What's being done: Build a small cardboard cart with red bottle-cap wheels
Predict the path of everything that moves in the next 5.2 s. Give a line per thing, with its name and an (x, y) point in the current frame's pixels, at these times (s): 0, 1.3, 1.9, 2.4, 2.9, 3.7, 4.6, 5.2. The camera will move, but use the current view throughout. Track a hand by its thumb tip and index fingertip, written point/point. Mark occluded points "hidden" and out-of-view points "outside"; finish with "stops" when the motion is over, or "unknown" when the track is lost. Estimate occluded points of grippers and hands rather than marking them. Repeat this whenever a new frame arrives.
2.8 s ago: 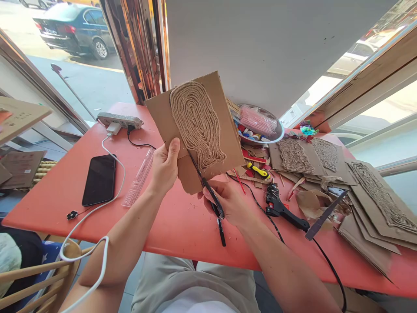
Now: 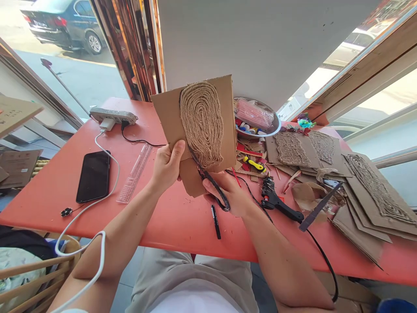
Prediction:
cardboard sheet with coiled twine design: (197, 129) (201, 130) (198, 131) (197, 132) (198, 132) (200, 137) (197, 140) (197, 140)
left hand: (189, 140)/(179, 163) (194, 142)/(180, 165) (183, 138)/(177, 157) (184, 140)/(176, 160) (180, 136)/(179, 154) (185, 140)/(179, 158) (179, 136)/(173, 156) (179, 138)/(166, 160)
right hand: (197, 177)/(209, 193) (200, 175)/(202, 193) (194, 177)/(205, 192) (193, 176)/(208, 193) (193, 175)/(207, 191) (201, 176)/(203, 192) (192, 181)/(212, 195) (187, 185)/(203, 197)

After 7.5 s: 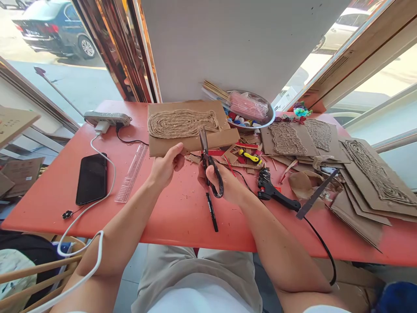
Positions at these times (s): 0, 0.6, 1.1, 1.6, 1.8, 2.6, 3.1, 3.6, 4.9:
cardboard sheet with coiled twine design: (186, 127) (179, 125) (185, 124) (182, 119) (182, 118) (192, 122) (203, 127) (189, 120) (164, 127)
black-handled scissors: (208, 163) (200, 176) (201, 173) (198, 171) (197, 172) (201, 171) (205, 172) (203, 170) (273, 146)
left hand: (188, 141)/(177, 158) (190, 140)/(180, 162) (193, 141)/(182, 166) (190, 142)/(179, 163) (190, 143)/(179, 165) (201, 148)/(187, 171) (206, 152)/(187, 175) (190, 142)/(180, 163) (166, 131)/(157, 144)
right hand: (204, 164)/(201, 174) (187, 178)/(193, 185) (192, 174)/(191, 181) (181, 175)/(192, 183) (180, 177)/(194, 184) (186, 172)/(194, 188) (190, 168)/(195, 188) (193, 170)/(199, 183) (249, 134)/(244, 148)

